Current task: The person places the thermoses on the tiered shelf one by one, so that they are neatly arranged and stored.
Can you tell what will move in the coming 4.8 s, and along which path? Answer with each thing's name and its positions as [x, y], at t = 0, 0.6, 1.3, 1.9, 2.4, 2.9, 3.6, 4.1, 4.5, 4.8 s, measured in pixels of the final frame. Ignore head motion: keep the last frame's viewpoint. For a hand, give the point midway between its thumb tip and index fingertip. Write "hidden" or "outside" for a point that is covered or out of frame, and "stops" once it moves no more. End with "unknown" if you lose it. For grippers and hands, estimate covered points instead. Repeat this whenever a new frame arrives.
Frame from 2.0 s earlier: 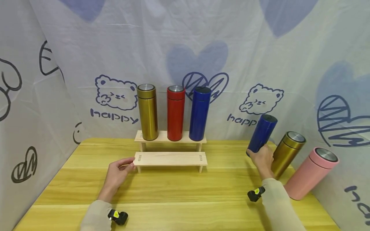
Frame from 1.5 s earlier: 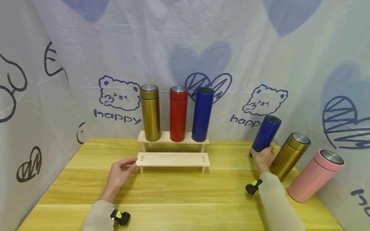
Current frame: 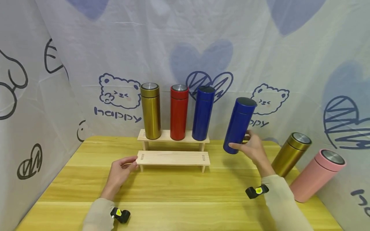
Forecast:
blue thermos: [239, 126] [219, 130] [204, 133] [184, 135] [170, 134] [164, 134] [155, 136] [150, 137] stops
right hand: [232, 137] [215, 142] [200, 144] [182, 145] [169, 144] [163, 145] [157, 147] [153, 147] stops

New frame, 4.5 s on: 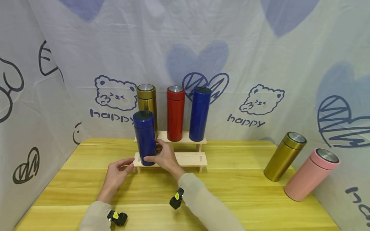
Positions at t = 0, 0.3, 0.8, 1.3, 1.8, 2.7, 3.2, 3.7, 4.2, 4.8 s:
right hand: [150, 147] [149, 147] [151, 147] [164, 143] [178, 143] [213, 145] [232, 145] [251, 153] [265, 160] [266, 169]

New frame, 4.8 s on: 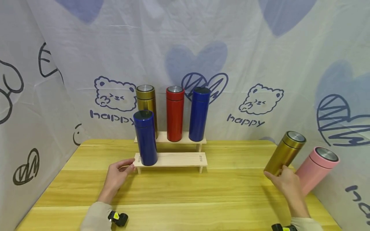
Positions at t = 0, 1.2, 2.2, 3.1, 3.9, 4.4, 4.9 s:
gold thermos: [285, 155] [285, 153] [265, 150] [250, 147] [235, 145] [231, 145] [227, 144]
right hand: [266, 169] [274, 162] [256, 157] [244, 155] [231, 153] [227, 153] [224, 152]

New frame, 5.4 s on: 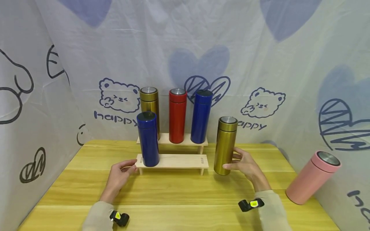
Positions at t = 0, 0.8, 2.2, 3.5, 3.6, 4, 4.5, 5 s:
gold thermos: [225, 146] [219, 145] [206, 142] [192, 139] [190, 139] [187, 140] [183, 139] [180, 140]
right hand: [222, 154] [217, 153] [205, 150] [191, 148] [190, 148] [187, 149] [183, 148] [180, 149]

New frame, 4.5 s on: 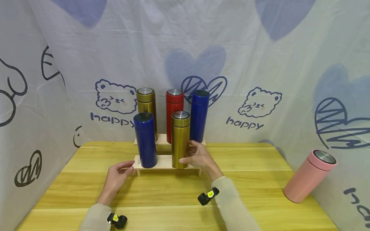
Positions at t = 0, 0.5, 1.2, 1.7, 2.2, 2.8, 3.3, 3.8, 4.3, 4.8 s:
right hand: [181, 149] [178, 149] [174, 149] [174, 149] [174, 148] [174, 148] [174, 149] [175, 149] [183, 150] [197, 153]

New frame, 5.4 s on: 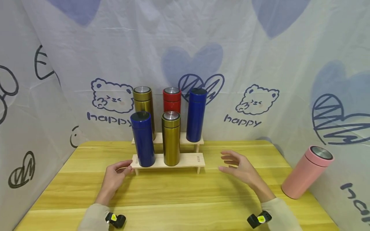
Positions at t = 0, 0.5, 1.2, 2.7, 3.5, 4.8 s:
pink thermos: [307, 172] [307, 172] [307, 172] [307, 172] [307, 171] [276, 157]
right hand: [217, 157] [236, 163] [266, 170] [297, 184] [291, 179] [264, 166]

